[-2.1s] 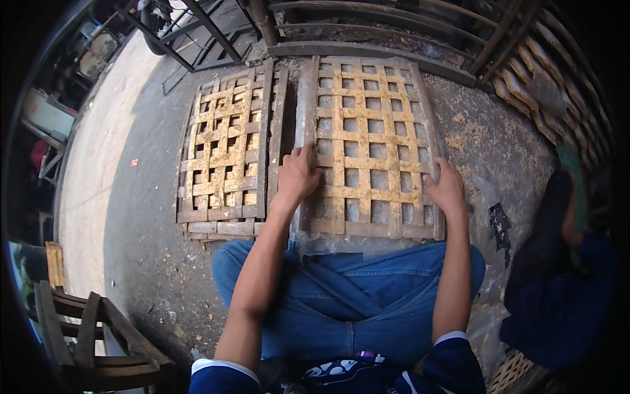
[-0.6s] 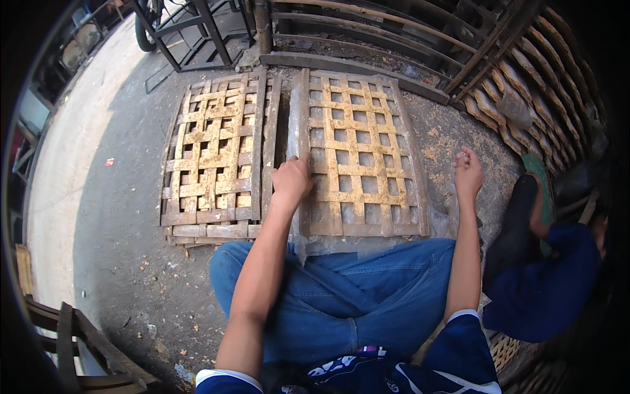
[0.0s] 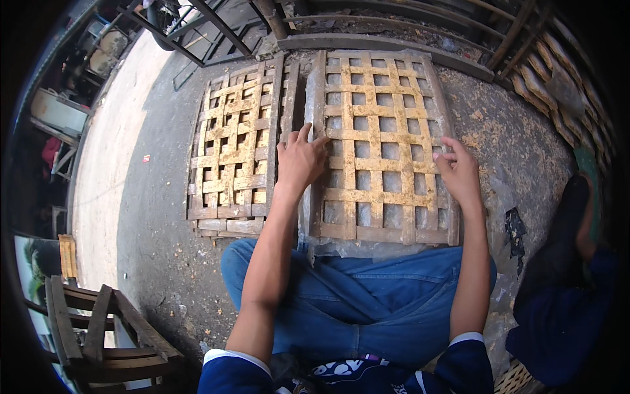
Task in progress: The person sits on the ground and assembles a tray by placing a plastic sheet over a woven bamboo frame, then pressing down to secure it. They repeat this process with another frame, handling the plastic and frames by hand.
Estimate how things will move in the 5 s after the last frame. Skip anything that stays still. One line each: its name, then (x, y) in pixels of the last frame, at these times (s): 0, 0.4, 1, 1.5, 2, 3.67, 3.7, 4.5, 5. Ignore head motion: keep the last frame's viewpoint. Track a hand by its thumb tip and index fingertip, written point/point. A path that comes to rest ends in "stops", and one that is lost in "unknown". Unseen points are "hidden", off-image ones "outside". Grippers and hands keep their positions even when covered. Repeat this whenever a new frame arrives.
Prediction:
left hand: (324, 152)/(325, 140) (327, 153)/(326, 150) (261, 111)/(266, 107) (324, 138)/(326, 123) (328, 140)/(326, 134) (331, 176)/(339, 160) (330, 177)/(339, 162) (359, 184)/(360, 152) (360, 186)/(362, 154)
right hand: (437, 155)/(442, 141) (426, 171)/(429, 155) (428, 173)/(431, 157) (428, 174)/(431, 159) (427, 175)/(430, 160) (434, 176)/(440, 157) (433, 177)/(439, 158) (412, 173)/(425, 139) (405, 172)/(414, 141)

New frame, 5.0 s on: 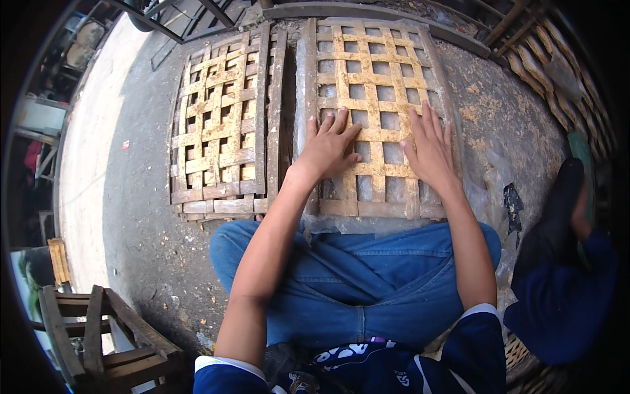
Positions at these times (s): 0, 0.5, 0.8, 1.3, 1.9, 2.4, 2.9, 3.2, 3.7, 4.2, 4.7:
left hand: (357, 157)/(358, 123) (358, 158)/(357, 124) (357, 158)/(357, 123) (369, 146)/(366, 117) (325, 118)/(321, 96) (320, 111)/(316, 106) (318, 109)/(315, 108) (317, 101)/(314, 94) (315, 61)/(311, 55) (304, 62)/(303, 63) (265, 59)/(265, 64)
right hand: (404, 142)/(414, 111) (379, 180)/(376, 158) (392, 154)/(387, 141) (381, 163)/(381, 133) (382, 162)/(381, 132) unknown

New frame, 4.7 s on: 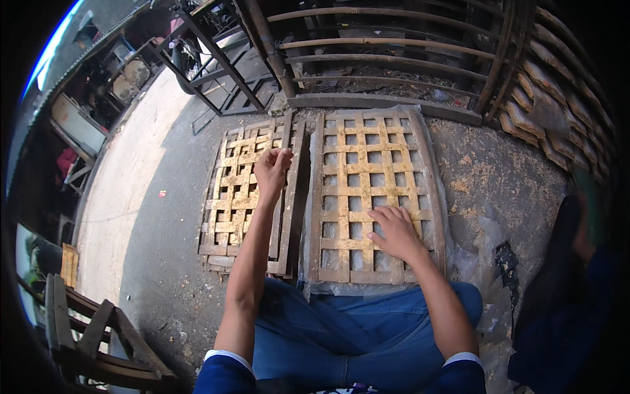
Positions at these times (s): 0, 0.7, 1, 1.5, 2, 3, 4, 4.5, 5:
left hand: (285, 150)/(285, 153) (296, 190)/(290, 172) (320, 157)/(308, 154) (326, 153)/(315, 159) (316, 151)/(314, 156) (315, 209)/(309, 191) (340, 210)/(334, 188) stops
right hand: (371, 235)/(372, 212) (370, 228)/(370, 205) (373, 234)/(373, 213) (375, 233)/(375, 213) (372, 234)/(373, 214) (378, 226)/(380, 206) (392, 222)/(390, 214) (423, 201)/(438, 177) (439, 210)/(448, 206)

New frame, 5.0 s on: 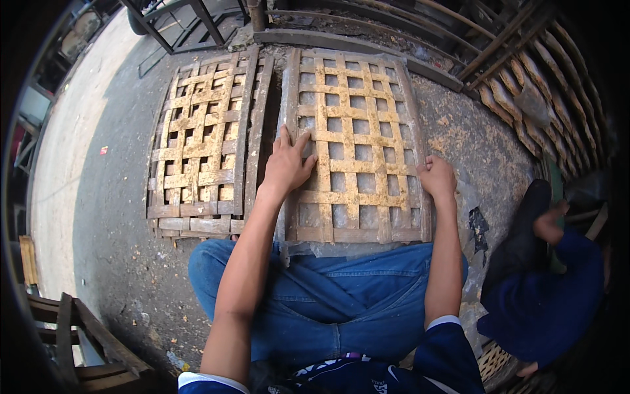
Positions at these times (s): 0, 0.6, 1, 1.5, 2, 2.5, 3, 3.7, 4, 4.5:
right hand: (419, 166)/(427, 163) (416, 154)/(429, 161) (409, 155)/(419, 143) (430, 148)/(434, 142) (411, 119)/(419, 109) (406, 107)/(413, 102) (439, 141)/(439, 133) (411, 135)/(414, 125) (410, 132)/(412, 130) (411, 132)/(414, 133)

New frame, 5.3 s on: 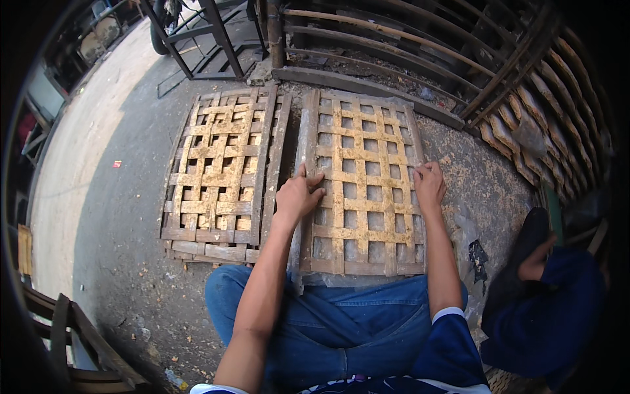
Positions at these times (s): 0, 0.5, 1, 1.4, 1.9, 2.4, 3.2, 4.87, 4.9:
right hand: (417, 174)/(419, 170) (472, 180)/(472, 176) (421, 192)/(432, 177) (439, 193)/(446, 194) (442, 198)/(444, 202) (435, 199)/(433, 204) (433, 183)/(439, 170) (411, 178)/(416, 165) (411, 179)/(416, 165)

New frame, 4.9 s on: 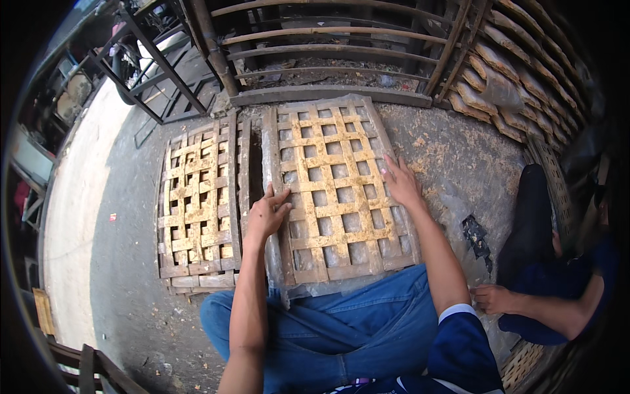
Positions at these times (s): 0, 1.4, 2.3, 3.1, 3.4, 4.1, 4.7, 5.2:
right hand: (383, 171)/(386, 155) (393, 167)/(409, 153) (393, 169)/(393, 152) (392, 171)/(392, 155) (393, 168)/(392, 151) (398, 164)/(396, 150) (392, 168)/(392, 152) (409, 168)/(411, 154)

